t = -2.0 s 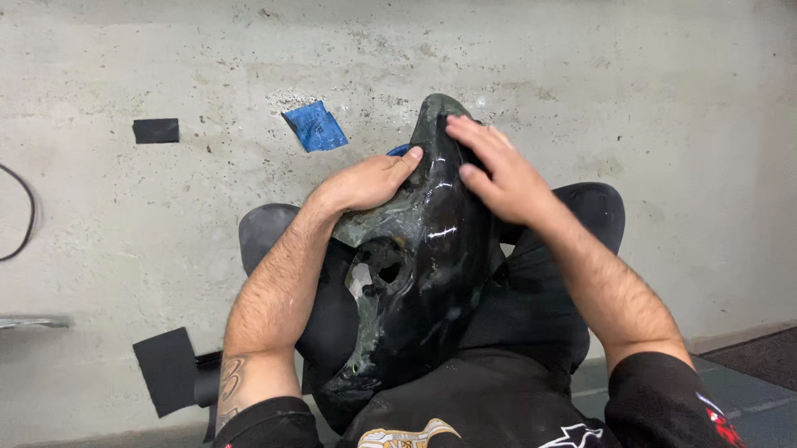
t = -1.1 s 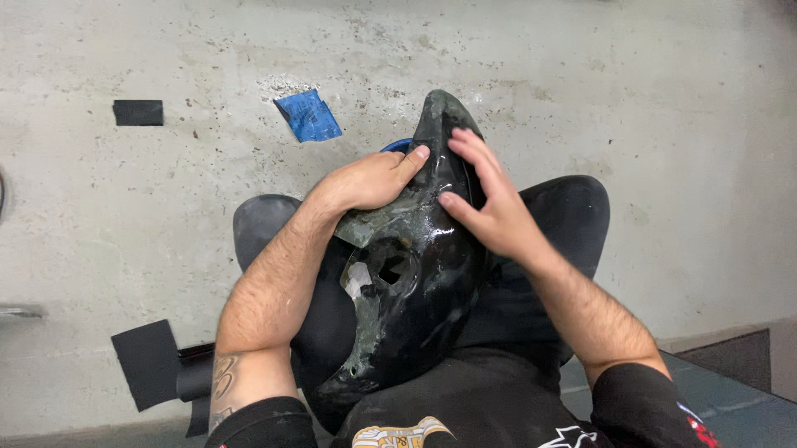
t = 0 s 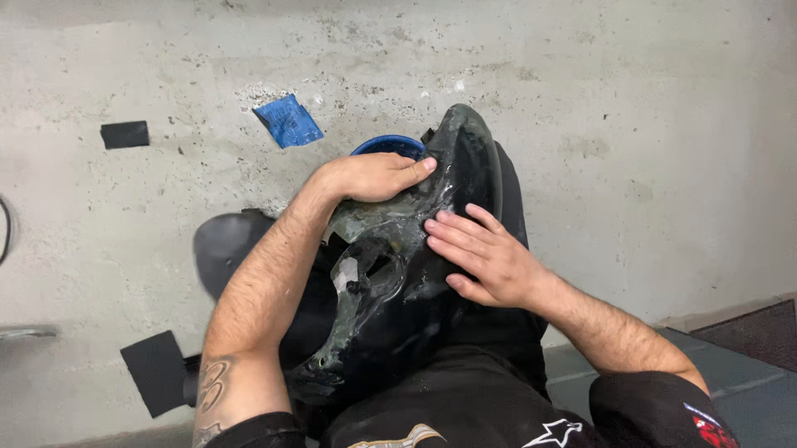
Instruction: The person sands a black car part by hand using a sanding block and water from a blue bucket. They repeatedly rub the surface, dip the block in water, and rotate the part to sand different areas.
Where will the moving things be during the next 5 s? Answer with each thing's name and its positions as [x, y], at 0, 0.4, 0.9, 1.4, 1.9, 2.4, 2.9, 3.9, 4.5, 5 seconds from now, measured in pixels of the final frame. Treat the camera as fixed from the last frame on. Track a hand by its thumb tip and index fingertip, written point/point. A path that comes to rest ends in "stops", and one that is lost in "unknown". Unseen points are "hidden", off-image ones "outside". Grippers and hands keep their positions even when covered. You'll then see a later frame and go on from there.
dark sandpaper piece: hidden hidden hidden hidden [459, 210] [461, 209] [464, 207] [469, 234] [485, 165] [486, 165]
left hand: [438, 166]/[419, 189] [434, 161]/[423, 197] [445, 162]/[426, 191] [436, 159]/[417, 189] [440, 160]/[415, 189] [440, 160]/[412, 189] [311, 116]/[312, 144] [439, 147]/[444, 162] [430, 137]/[443, 147] [446, 167]/[448, 142]
right hand: [447, 285]/[426, 243] [468, 192]/[447, 147] [472, 183]/[461, 142] [435, 257]/[434, 206] [430, 272]/[430, 217] [433, 259]/[432, 204] [434, 266]/[434, 215] [430, 305]/[446, 243] [426, 282]/[464, 176] [428, 286]/[464, 176]

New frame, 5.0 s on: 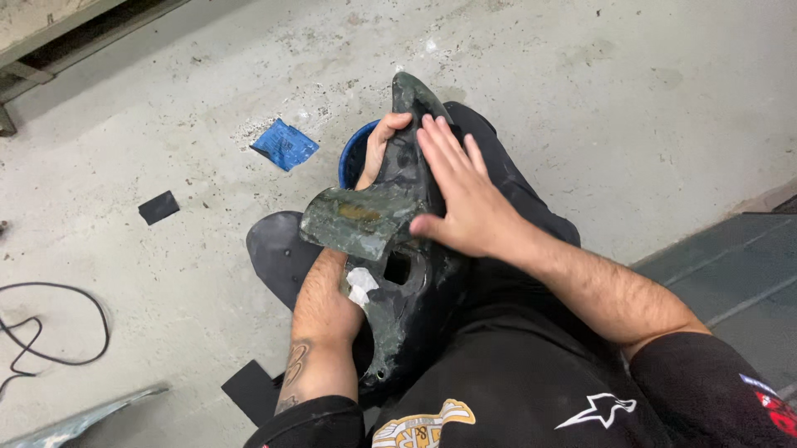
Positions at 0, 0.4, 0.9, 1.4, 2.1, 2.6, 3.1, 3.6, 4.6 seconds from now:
dark sandpaper piece: [430, 124] hidden hidden hidden [409, 79] hidden hidden hidden hidden
left hand: [419, 137]/[411, 112] [420, 134]/[418, 112] [394, 113]/[412, 111] [400, 105]/[422, 100] [399, 93]/[427, 94] [405, 94]/[428, 107] [407, 108]/[407, 94] [401, 106]/[409, 103] [392, 101]/[413, 116]
right hand: [410, 257]/[419, 142] [413, 263]/[415, 150] [421, 270]/[419, 150] [434, 297]/[429, 174] [406, 162]/[402, 91] [432, 184]/[425, 98] [430, 233]/[419, 131] [444, 315]/[428, 195] [451, 332]/[424, 208]

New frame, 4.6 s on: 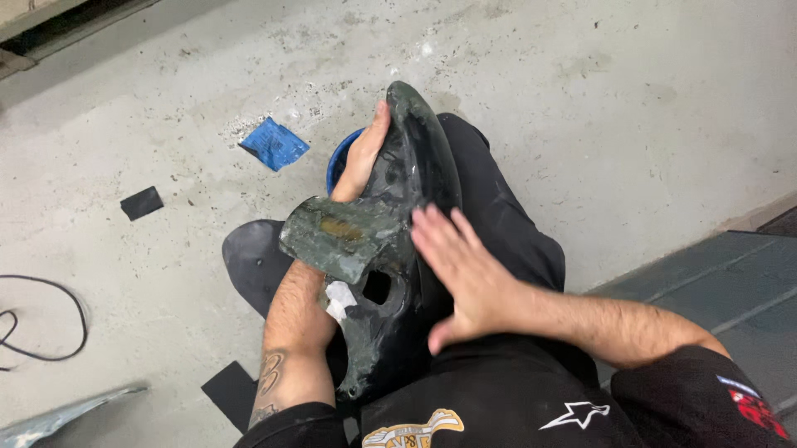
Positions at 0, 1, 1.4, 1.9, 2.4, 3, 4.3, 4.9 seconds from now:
black and green fender: [389, 246] [390, 251] [394, 249] [393, 252] [391, 251] [394, 254] [399, 256] [395, 226]
left hand: [383, 114]/[406, 128] [364, 136]/[390, 141] [370, 130]/[399, 141] [392, 133]/[411, 139] [393, 128]/[412, 153] [392, 124]/[431, 158] [386, 130]/[412, 142] [353, 164]/[401, 144]
right hand: [434, 358]/[411, 229] [445, 251]/[427, 133] [447, 204]/[427, 108] [443, 230]/[424, 118] [438, 270]/[412, 139] [439, 204]/[414, 107] [446, 233]/[431, 125] [414, 232]/[392, 158]

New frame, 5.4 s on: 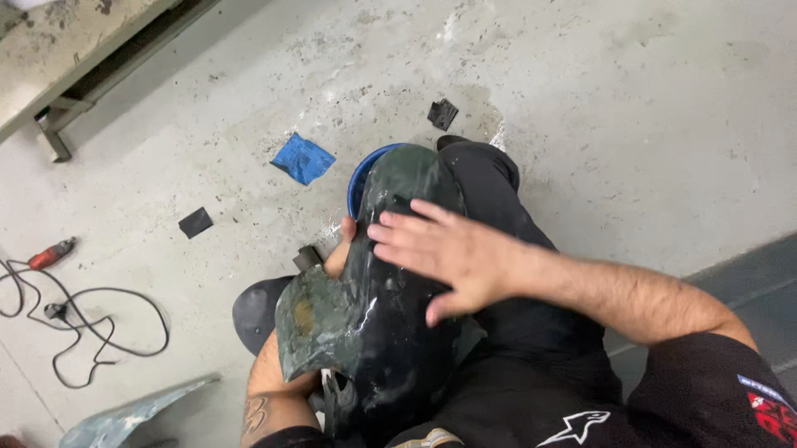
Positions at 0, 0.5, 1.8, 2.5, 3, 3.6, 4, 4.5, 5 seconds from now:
black and green fender: [386, 296] [394, 297] [395, 324] [418, 298] [417, 300] [415, 304] [407, 299] stops
left hand: [367, 253]/[379, 221] [404, 188]/[385, 197] [346, 335]/[356, 277] [370, 262]/[389, 233] [380, 269]/[392, 242] [379, 281]/[389, 256] [373, 278]/[392, 258] stops
right hand: [429, 329]/[373, 245] [425, 272]/[365, 204] [428, 307]/[388, 231] [437, 307]/[408, 245] [457, 359]/[408, 269] [453, 349]/[404, 268] [464, 288]/[419, 216] [459, 315]/[413, 234] [460, 342]/[405, 260]

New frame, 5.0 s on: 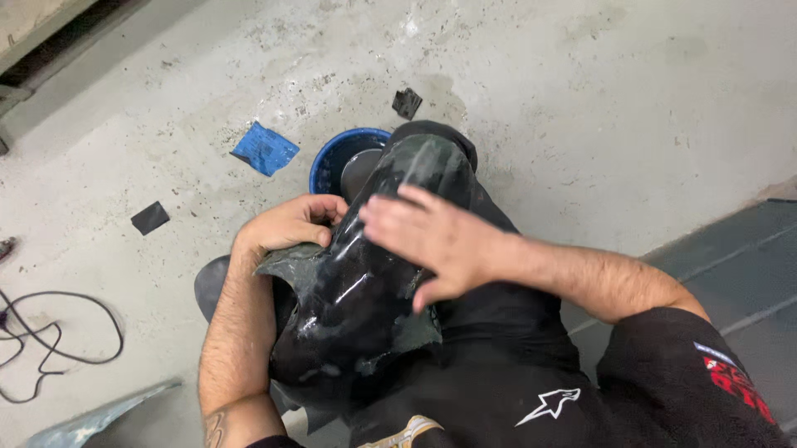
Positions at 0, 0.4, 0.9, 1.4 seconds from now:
right hand: [422, 307]/[366, 227] [416, 264]/[377, 191] [409, 289]/[368, 215] [404, 311]/[357, 235]

